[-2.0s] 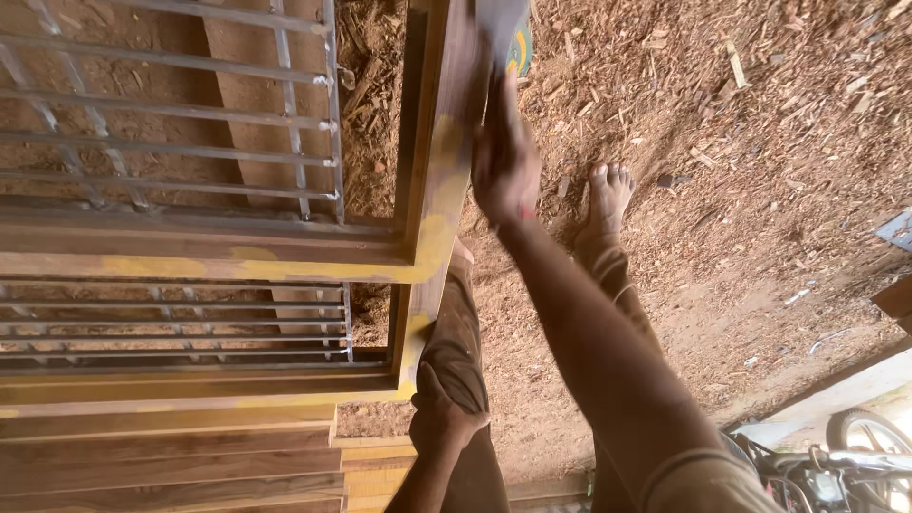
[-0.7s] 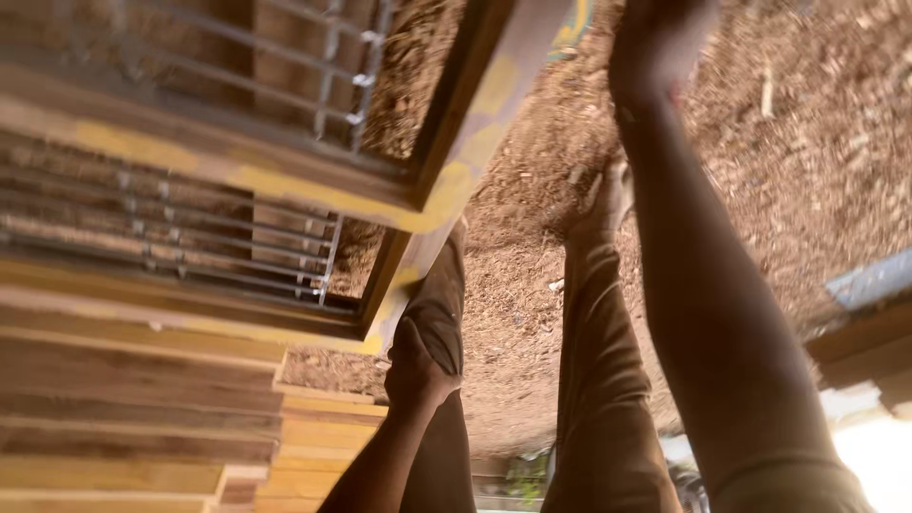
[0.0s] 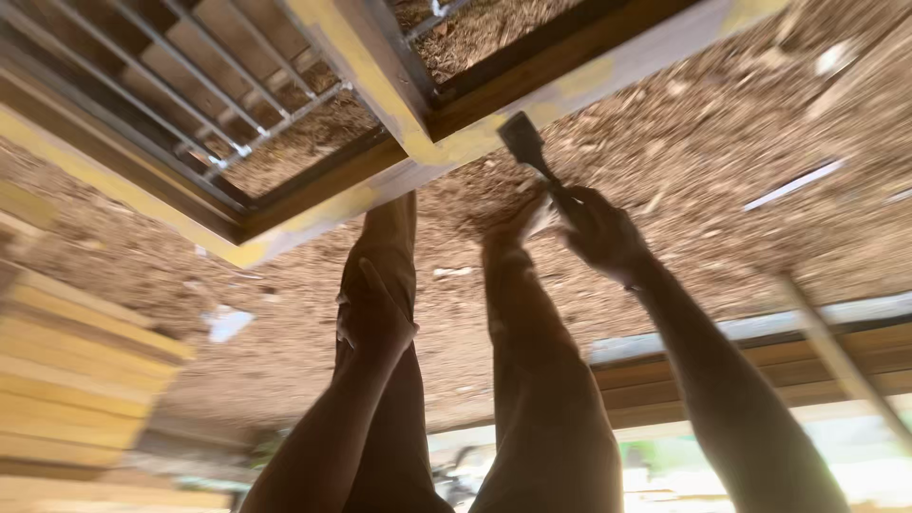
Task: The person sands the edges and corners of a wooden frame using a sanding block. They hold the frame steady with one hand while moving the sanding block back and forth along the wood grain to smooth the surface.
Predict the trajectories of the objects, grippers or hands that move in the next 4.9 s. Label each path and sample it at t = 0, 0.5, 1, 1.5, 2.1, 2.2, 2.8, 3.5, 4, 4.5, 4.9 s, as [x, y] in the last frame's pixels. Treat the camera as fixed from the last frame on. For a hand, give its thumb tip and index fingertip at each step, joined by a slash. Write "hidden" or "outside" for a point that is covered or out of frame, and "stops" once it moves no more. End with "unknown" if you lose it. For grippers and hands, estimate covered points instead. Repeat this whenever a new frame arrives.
wide chisel with wooden handle: [550, 178] [625, 146] [561, 111] [516, 125] [602, 172] [647, 173] outside [868, 61] outside outside outside
left hand: [418, 330]/[356, 263] [445, 317]/[384, 264] [469, 316]/[405, 286] [473, 326]/[408, 291] [477, 319]/[412, 284] [481, 323]/[415, 285] [514, 187]/[481, 139] [508, 177]/[480, 143] [518, 178]/[485, 131] [598, 268]/[558, 248] [495, 185]/[416, 209]
right hand: [563, 225]/[556, 193] [634, 146]/[645, 138] [568, 99]/[546, 98] [514, 124]/[491, 115] [602, 205]/[608, 155] [648, 221]/[662, 164] outside [759, 4]/outside outside outside outside

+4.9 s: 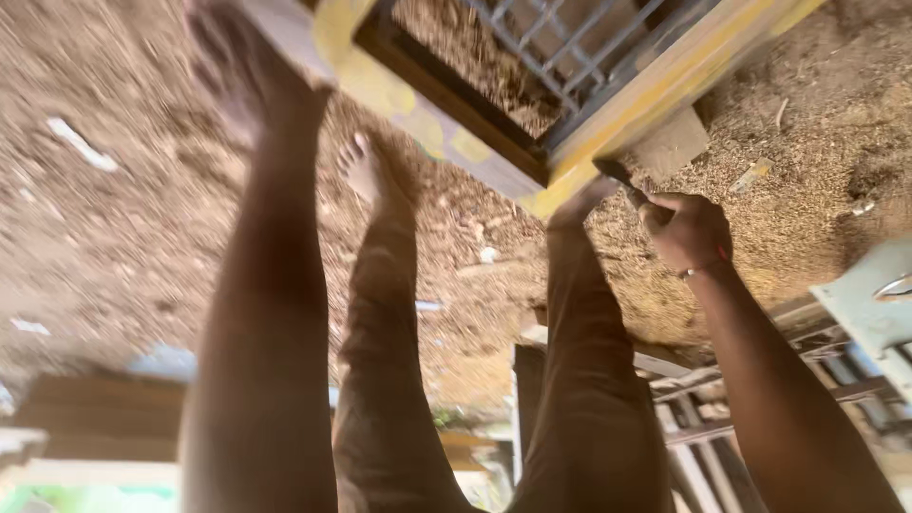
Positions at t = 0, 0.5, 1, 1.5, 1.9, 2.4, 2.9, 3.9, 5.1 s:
wide chisel with wooden handle: [637, 198] [527, 171] [497, 154] [495, 158] [374, 84] [399, 88] [372, 67] [685, 188] [636, 182]
right hand: [642, 215]/[652, 204] [553, 217]/[555, 180] [523, 182]/[514, 143] [510, 174]/[501, 142] [424, 129]/[406, 92] [425, 102]/[405, 71] [415, 95]/[395, 63] [688, 218]/[685, 189] [646, 197]/[635, 162]

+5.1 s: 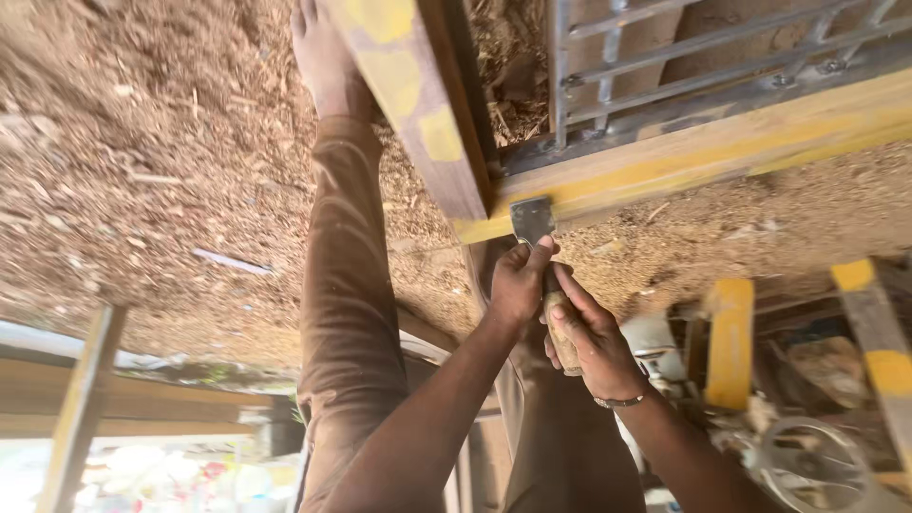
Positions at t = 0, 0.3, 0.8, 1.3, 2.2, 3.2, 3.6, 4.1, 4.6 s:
wide chisel with wooden handle: [549, 285] [552, 289] [568, 294] [556, 285] [555, 284] [535, 261] [569, 285] [558, 284] [577, 279]
left hand: [549, 241]/[557, 256] [541, 236]/[556, 253] [549, 236]/[566, 256] [540, 230]/[557, 250] [547, 232]/[564, 251] [534, 213]/[545, 231] [564, 230]/[575, 247] [549, 225]/[562, 243] [565, 217]/[574, 233]
right hand: [558, 313]/[557, 267] [563, 312]/[557, 270] [577, 305]/[569, 270] [558, 288]/[555, 256] [566, 300]/[563, 262] [528, 271]/[537, 242] [576, 301]/[575, 263] [559, 286]/[560, 256] [570, 283]/[572, 248]

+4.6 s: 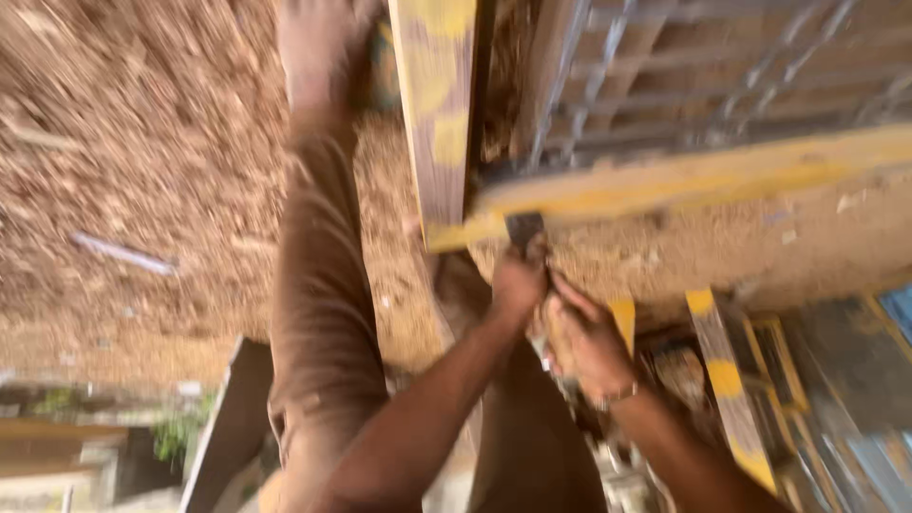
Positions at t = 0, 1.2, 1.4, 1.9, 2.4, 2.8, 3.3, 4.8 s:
wide chisel with wooden handle: [544, 291] [501, 284] [503, 283] [539, 291] [519, 280] [489, 303] [451, 332] [471, 334]
left hand: [534, 233]/[537, 248] [498, 234]/[496, 249] [501, 235]/[511, 258] [530, 241]/[536, 260] [514, 233]/[515, 254] [500, 288]/[488, 280] [474, 340]/[461, 311] [506, 338]/[496, 318]
right hand: [547, 295]/[544, 263] [511, 286]/[505, 274] [513, 294]/[513, 266] [554, 303]/[547, 275] [531, 286]/[527, 259] [522, 336]/[502, 322] [458, 294]/[442, 297] [463, 287]/[456, 298]

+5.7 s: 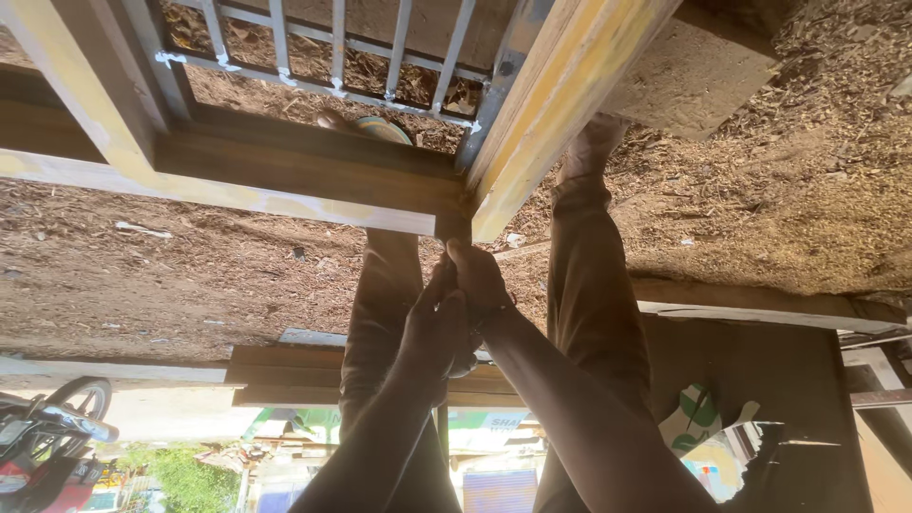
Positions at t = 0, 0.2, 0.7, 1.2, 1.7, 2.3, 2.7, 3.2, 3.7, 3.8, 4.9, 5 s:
wide chisel with wooden handle: [455, 291] [465, 283] [444, 277] [455, 290] [471, 283] [473, 286] [473, 289] [475, 279] [537, 236] [584, 234] [435, 235] [467, 251]
left hand: [452, 297]/[456, 269] [465, 295]/[455, 260] [447, 281]/[440, 246] [446, 285]/[463, 269] [467, 274]/[473, 257] [471, 281]/[470, 255] [472, 280]/[465, 254] [475, 285]/[461, 255] [491, 279]/[467, 235] [471, 247]/[426, 190] [446, 230]/[438, 204] [449, 238]/[459, 198]
right hand: [455, 244]/[444, 262] [461, 240]/[452, 254] [444, 233]/[437, 250] [456, 247]/[448, 267] [462, 236]/[452, 251] [462, 237]/[459, 257] [463, 232]/[462, 253] [475, 228]/[467, 248] [532, 209]/[537, 227] [572, 199]/[582, 210] [413, 251]/[430, 239] [440, 244]/[457, 224]

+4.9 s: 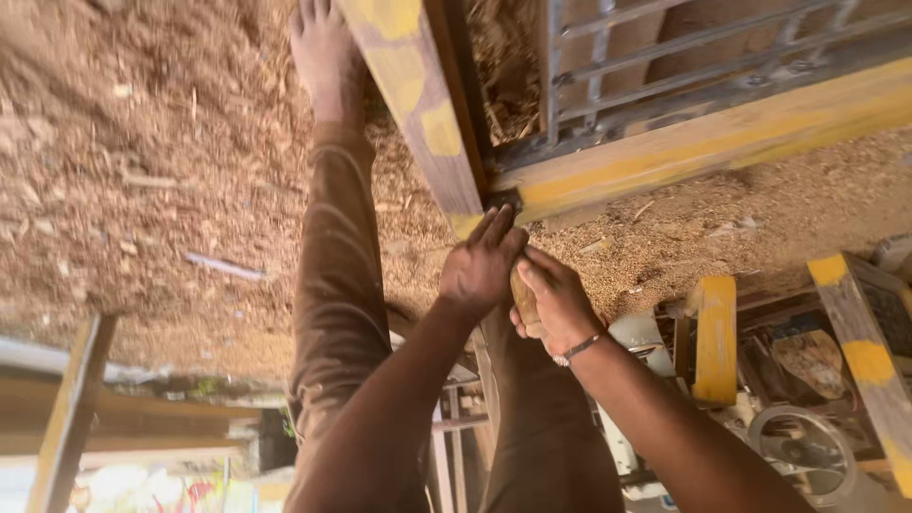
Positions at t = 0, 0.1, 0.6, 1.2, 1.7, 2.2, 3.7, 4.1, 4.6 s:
wide chisel with wooden handle: [519, 262] [529, 284] [520, 273] [515, 277] [604, 273] [613, 193] [563, 196] [592, 177] [578, 162]
left hand: [510, 258]/[525, 238] [493, 262]/[529, 240] [498, 268]/[525, 242] [512, 257]/[521, 242] [486, 271]/[486, 213] [347, 105]/[285, 81] [370, 57]/[311, 27] [549, 97]/outside [621, 103]/[594, 71]
right hand: [523, 272]/[508, 262] [533, 274]/[527, 260] [523, 272]/[517, 265] [523, 280]/[516, 267] [611, 303]/[589, 299] [643, 205]/[594, 200] [569, 216]/[534, 203] [574, 206]/[553, 185] [559, 192]/[577, 161]

